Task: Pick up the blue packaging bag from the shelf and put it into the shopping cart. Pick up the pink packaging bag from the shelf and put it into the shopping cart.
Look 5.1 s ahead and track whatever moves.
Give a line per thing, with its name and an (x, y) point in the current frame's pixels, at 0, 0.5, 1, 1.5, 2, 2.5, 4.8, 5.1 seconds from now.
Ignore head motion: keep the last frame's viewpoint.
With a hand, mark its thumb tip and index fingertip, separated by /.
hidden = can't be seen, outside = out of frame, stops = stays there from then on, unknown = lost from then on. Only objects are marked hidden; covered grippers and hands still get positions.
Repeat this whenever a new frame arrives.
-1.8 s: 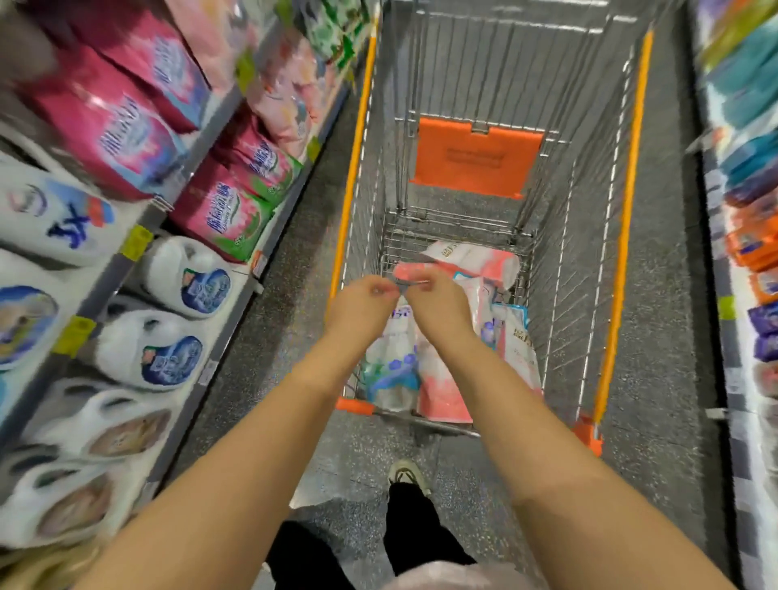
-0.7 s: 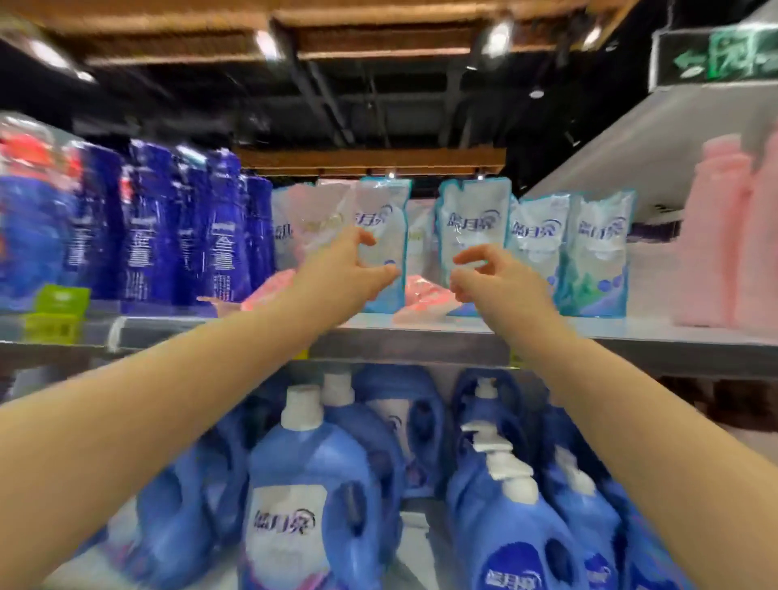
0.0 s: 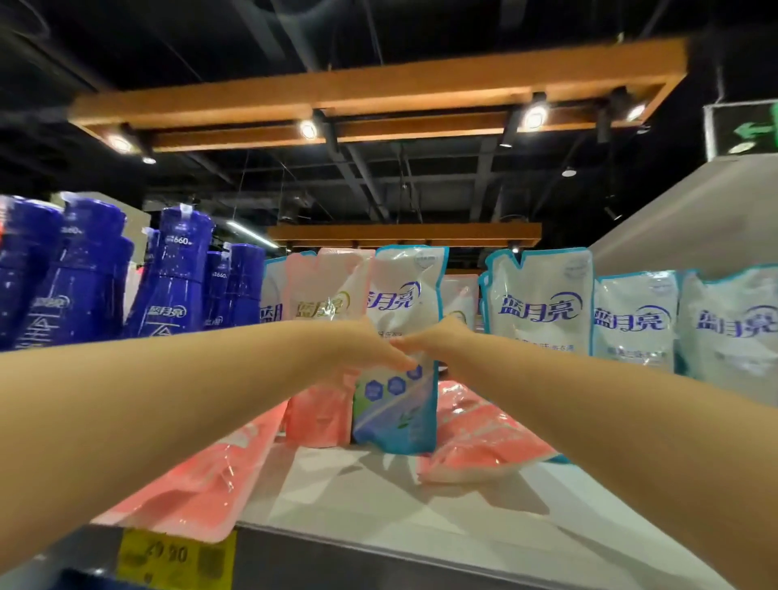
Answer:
blue and white detergent pouch: (399, 349) (433, 302) outside hidden hidden hidden hidden hidden
pink detergent pouch: (478, 435) (478, 435) hidden hidden hidden hidden (504, 441) (489, 431)
left hand: (416, 360)/(387, 336) (441, 314)/(421, 325) outside/(669, 229) unknown
right hand: (386, 342)/(416, 336) (443, 263)/(451, 253) outside unknown

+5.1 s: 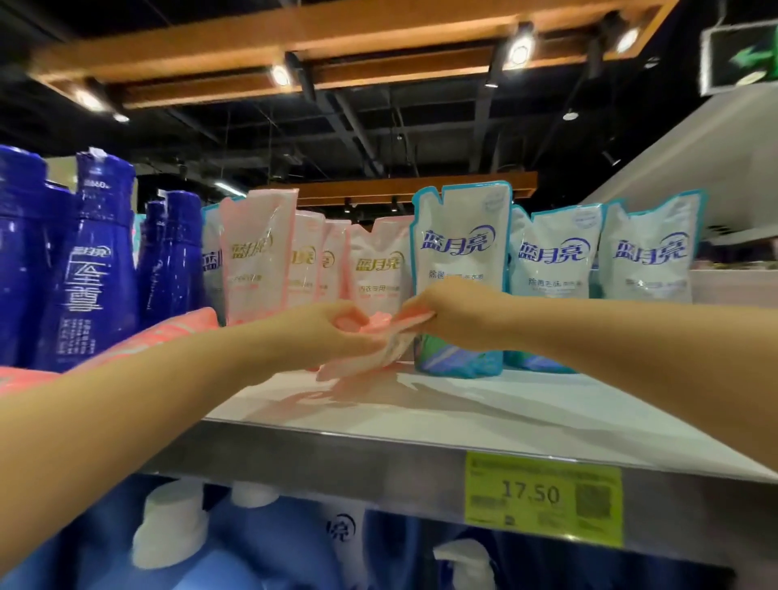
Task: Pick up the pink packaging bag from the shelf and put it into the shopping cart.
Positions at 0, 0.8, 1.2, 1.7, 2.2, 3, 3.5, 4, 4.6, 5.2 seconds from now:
pink detergent pouch: (374, 344) outside hidden hidden hidden hidden hidden hidden hidden hidden
left hand: (389, 336)/(382, 327) (452, 11)/outside unknown

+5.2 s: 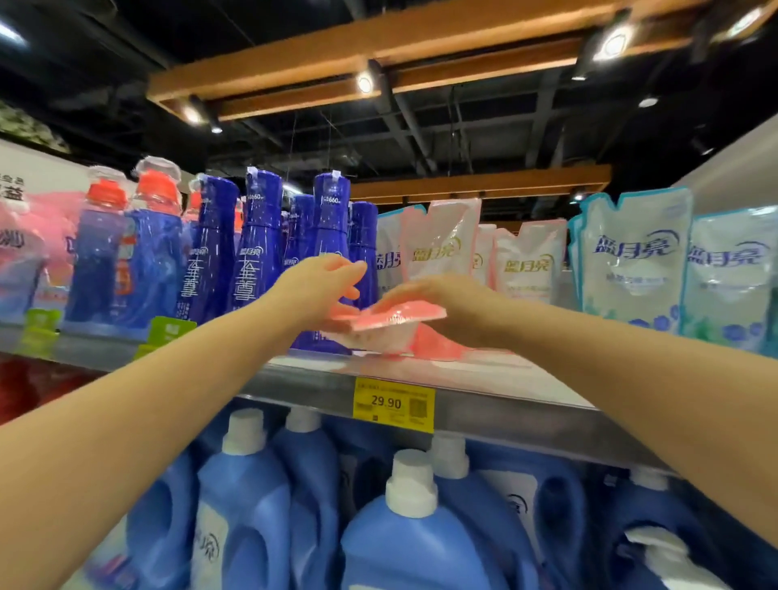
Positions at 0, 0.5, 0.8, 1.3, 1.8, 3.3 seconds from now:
pink detergent pouch: (383, 324) (491, 125) outside hidden hidden hidden
left hand: (360, 268)/(352, 263) (518, 198)/(451, 147) outside unknown
right hand: (396, 309)/(369, 305) (550, 47)/(522, 91) outside unknown

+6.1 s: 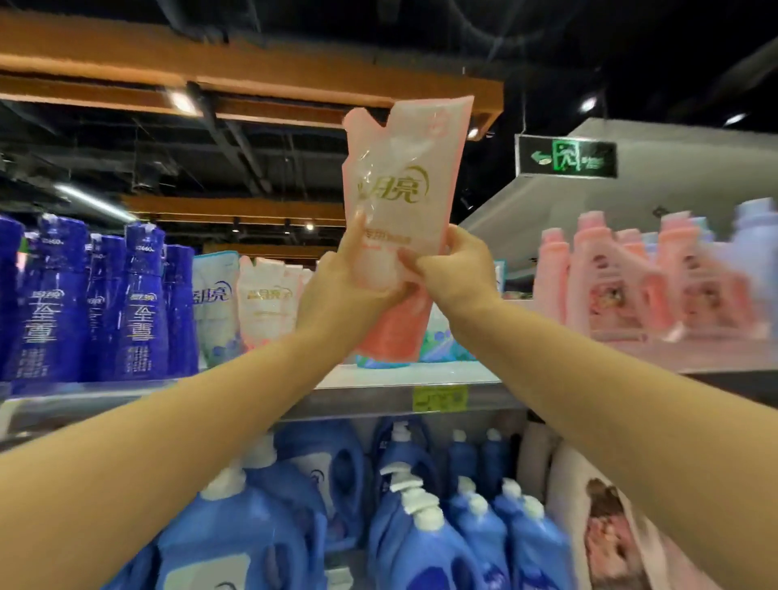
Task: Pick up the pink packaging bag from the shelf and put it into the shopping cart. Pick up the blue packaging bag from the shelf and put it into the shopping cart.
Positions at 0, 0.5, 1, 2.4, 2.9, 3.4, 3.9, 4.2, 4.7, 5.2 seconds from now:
pink detergent pouch: (399, 231) outside hidden hidden hidden hidden hidden hidden hidden hidden
pink detergent pouch: (267, 304) (267, 304) (267, 304) (267, 304) (267, 304) (267, 304) (267, 304) (267, 304) (269, 315) (291, 313)
right hand: (394, 249)/(404, 239) outside unknown

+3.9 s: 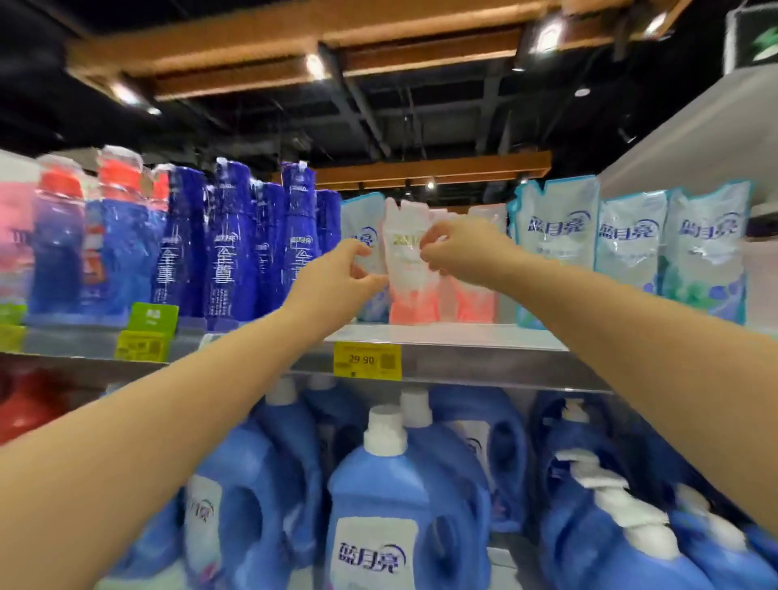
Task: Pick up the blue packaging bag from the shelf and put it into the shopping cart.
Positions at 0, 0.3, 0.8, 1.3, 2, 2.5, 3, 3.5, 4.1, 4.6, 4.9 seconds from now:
pink detergent pouch: (412, 263) (412, 263) (412, 264) (437, 260) (467, 271) (467, 271) (467, 271) (467, 271) (467, 271) hidden hidden
blue and white detergent pouch: (365, 249) (365, 249) (365, 249) (365, 249) (365, 249) (365, 253) (416, 232) (570, 99) hidden hidden hidden
left hand: (387, 268)/(376, 248) (377, 248)/(359, 223) (386, 246)/(367, 221) (420, 249)/(403, 223) (404, 257)/(384, 224) (397, 261)/(377, 234) (411, 239)/(386, 222) (573, 132)/(492, 127) unknown
right hand: (427, 247)/(418, 252) (391, 212)/(398, 196) (393, 217)/(396, 207) (443, 200)/(435, 196) (400, 221)/(402, 200) unknown

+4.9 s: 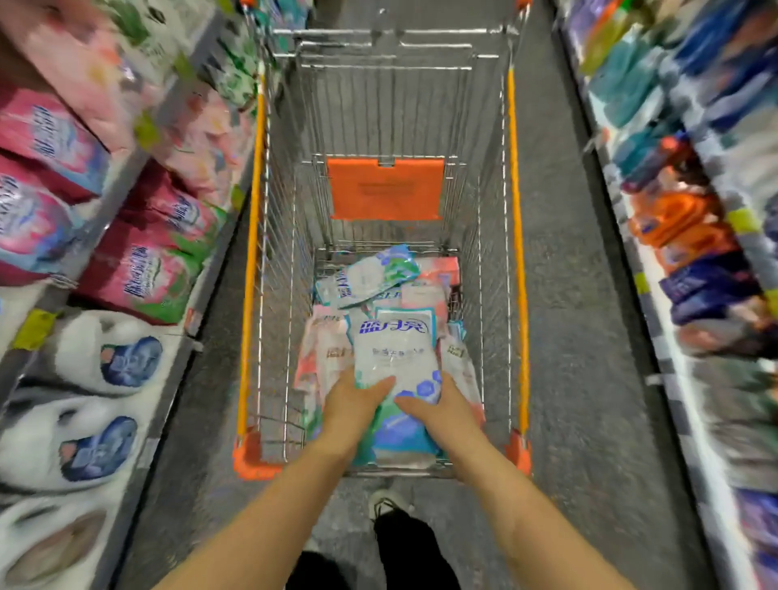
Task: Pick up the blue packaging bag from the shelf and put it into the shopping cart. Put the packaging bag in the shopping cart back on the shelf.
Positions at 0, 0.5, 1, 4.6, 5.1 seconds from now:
blue and white detergent pouch: (396, 380) (424, 387) (388, 443) hidden hidden
left hand: (391, 385)/(381, 362) (403, 412)/(392, 401) (213, 301)/(227, 289) unknown
right hand: (397, 401)/(412, 378) (432, 422)/(450, 409) (242, 311)/(241, 294) unknown

